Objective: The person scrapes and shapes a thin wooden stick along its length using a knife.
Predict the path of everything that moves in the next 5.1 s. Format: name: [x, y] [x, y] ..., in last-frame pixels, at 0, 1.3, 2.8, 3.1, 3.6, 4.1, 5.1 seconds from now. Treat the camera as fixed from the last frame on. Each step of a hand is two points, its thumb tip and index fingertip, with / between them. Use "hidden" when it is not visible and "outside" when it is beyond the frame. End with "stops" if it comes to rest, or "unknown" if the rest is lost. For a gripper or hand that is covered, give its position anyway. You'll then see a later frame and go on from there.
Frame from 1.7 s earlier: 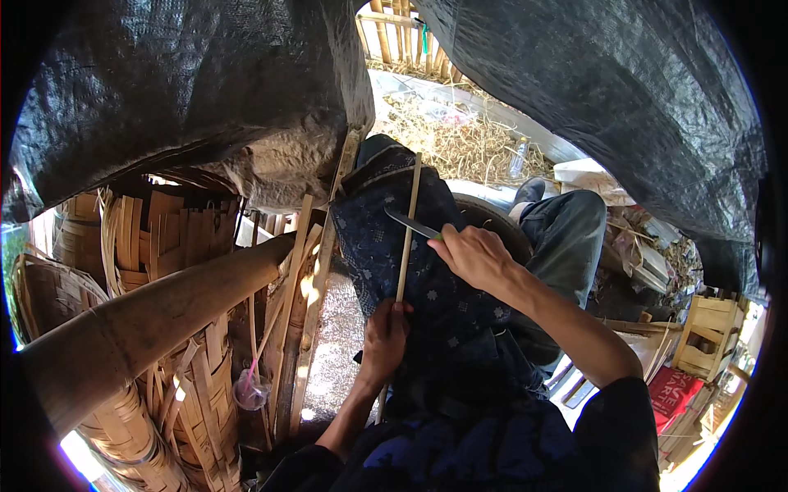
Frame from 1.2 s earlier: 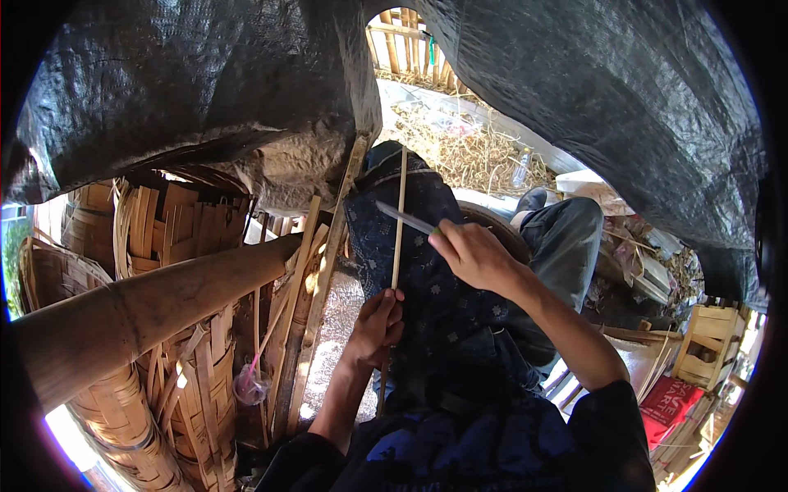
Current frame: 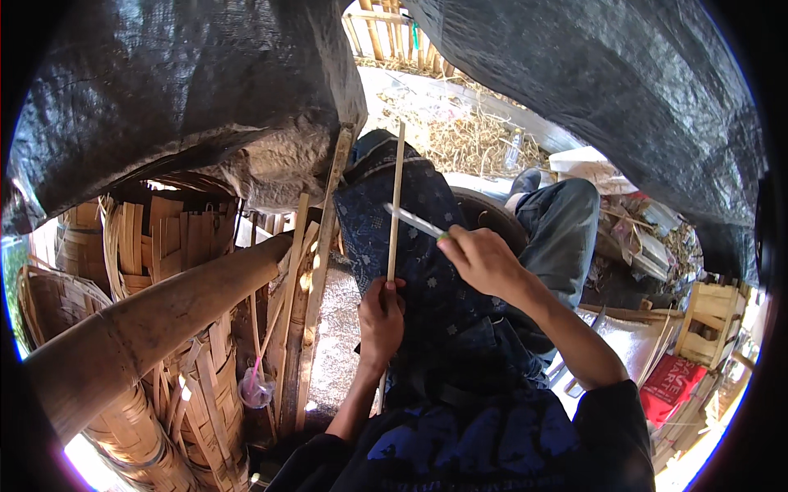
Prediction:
green-handled knife: [431, 229] [413, 241] [398, 216] [394, 212] [412, 221] [426, 208] [418, 208]
right hand: [444, 242]/[456, 240] [418, 249]/[437, 252] [403, 225]/[426, 232] [400, 223]/[422, 229] [412, 231]/[434, 236] [434, 210]/[443, 220] [427, 214]/[437, 222]

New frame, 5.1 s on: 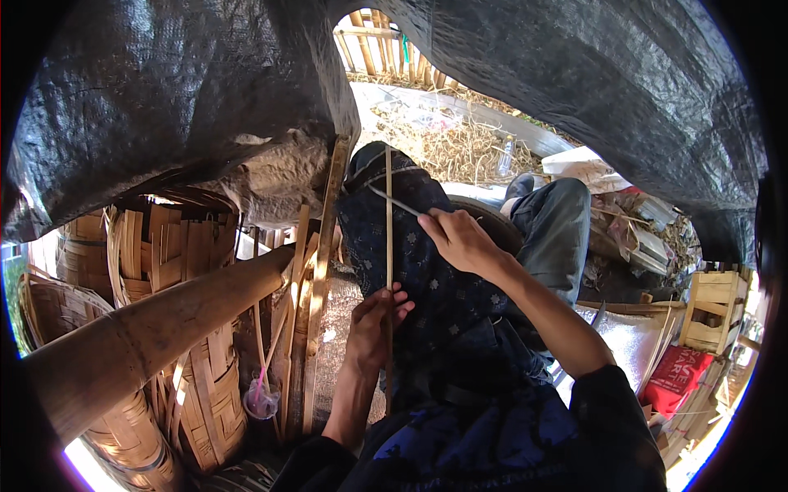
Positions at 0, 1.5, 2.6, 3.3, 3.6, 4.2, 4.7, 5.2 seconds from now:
thin bamboo stick: [389, 276] [403, 262] [399, 275] [393, 275] [383, 265] [380, 265] [393, 266] [401, 275]
green-handled knife: [415, 213] [418, 151] [413, 223] [415, 209] [413, 235] [398, 233] [417, 213] [417, 204]
left hand: [384, 294]/[395, 288] [394, 267]/[406, 262] [399, 277]/[411, 283] [393, 278]/[406, 282] [386, 264]/[395, 269] [384, 268]/[392, 274] [395, 270]/[404, 278] [399, 278]/[406, 283]
right hand: [423, 218]/[434, 225] [413, 163]/[414, 175] [421, 233]/[442, 234] [426, 219]/[439, 220] [420, 244]/[439, 245] [399, 241]/[424, 245] [420, 221]/[439, 220] [418, 216]/[440, 224]

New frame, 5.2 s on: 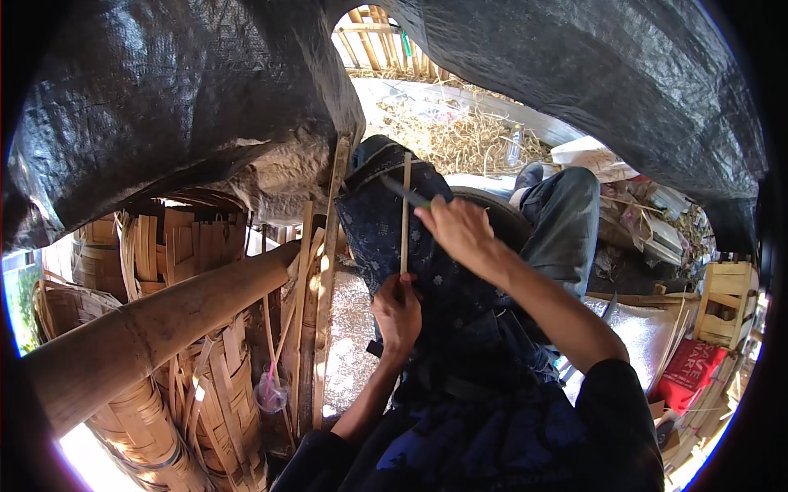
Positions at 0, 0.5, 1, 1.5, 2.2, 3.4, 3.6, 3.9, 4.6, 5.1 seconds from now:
green-handled knife: [417, 199] [413, 227] [407, 160] [420, 240] [413, 185] [426, 218] [427, 201] [422, 189] [435, 176] [425, 223]
right hand: [419, 211]/[442, 219] [422, 236]/[442, 237] [410, 169]/[432, 177] [431, 249]/[449, 246] [418, 197]/[436, 200] [431, 226]/[458, 229] [425, 209]/[451, 213] [432, 196]/[448, 200] [438, 182]/[444, 187] [432, 230]/[453, 227]

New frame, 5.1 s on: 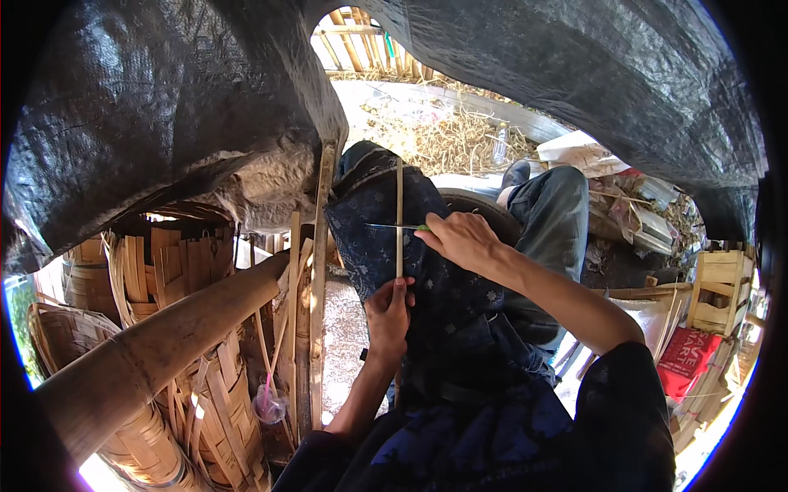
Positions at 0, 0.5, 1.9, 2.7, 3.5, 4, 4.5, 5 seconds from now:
thin bamboo stick: [399, 276] [401, 275] [392, 264] [390, 265] [360, 268] [361, 265] [356, 265] [379, 260]
green-handled knife: [415, 228] [426, 244] [408, 228] [410, 187] [425, 171] [441, 169] [391, 189] [398, 185]
left hand: [401, 278]/[414, 282] [402, 278]/[414, 281] [392, 262]/[403, 266] [392, 263]/[404, 267] [362, 269]/[376, 269] [360, 271]/[374, 273] [358, 269]/[373, 271] [374, 267]/[389, 269]
right hand: [423, 234]/[444, 231] [435, 254]/[452, 248] [420, 232]/[435, 232] [419, 195]/[434, 199] [434, 187]/[439, 185] [441, 185]/[444, 186] [410, 195]/[409, 191] [408, 183]/[418, 192]

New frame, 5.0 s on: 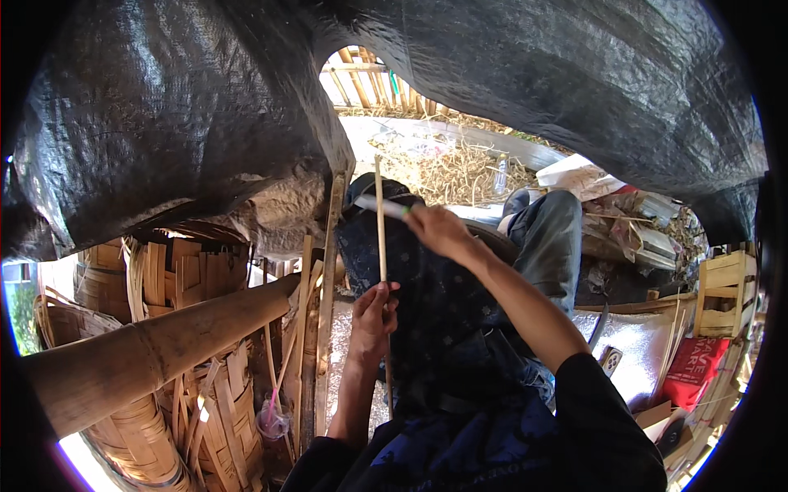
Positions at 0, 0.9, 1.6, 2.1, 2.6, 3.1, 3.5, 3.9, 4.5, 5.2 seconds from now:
green-handled knife: [401, 213] [465, 212] [425, 252] [425, 239] [421, 218] [422, 224] [412, 233] [399, 222] [410, 195] [409, 178]
left hand: [378, 285]/[392, 288] [390, 280]/[404, 282] [395, 280]/[408, 284] [398, 281]/[410, 285] [397, 286]/[408, 290] [388, 282]/[403, 286] [385, 284]/[399, 285] [384, 283]/[396, 285] [383, 287]/[394, 288] [390, 287]/[404, 288]
right hand: [410, 211]/[420, 219] [465, 220]/[467, 228] [436, 260]/[450, 252] [431, 247]/[453, 250] [424, 230]/[444, 233] [428, 230]/[435, 230] [418, 239]/[436, 240] [402, 229]/[425, 231] [418, 199]/[430, 210] [413, 182]/[428, 186]

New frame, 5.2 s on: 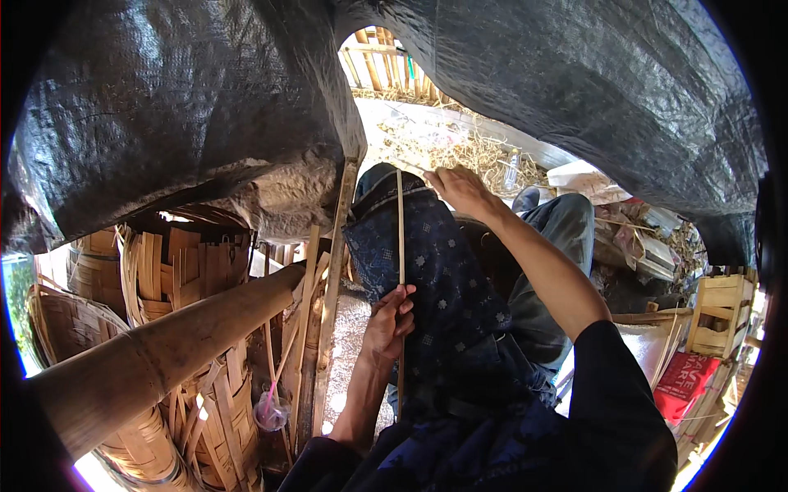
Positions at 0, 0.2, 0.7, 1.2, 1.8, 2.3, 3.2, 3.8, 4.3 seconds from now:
green-handled knife: [422, 172] [431, 198] [435, 203] [427, 243] [427, 215] [431, 215] [427, 205] [429, 245] [414, 206]
right hand: [427, 177]/[441, 181] [436, 205]/[446, 214] [438, 211]/[453, 214] [437, 249]/[445, 248] [429, 223]/[444, 226] [441, 220]/[448, 225] [427, 215]/[445, 219] [439, 250]/[450, 250] [419, 211]/[431, 212]

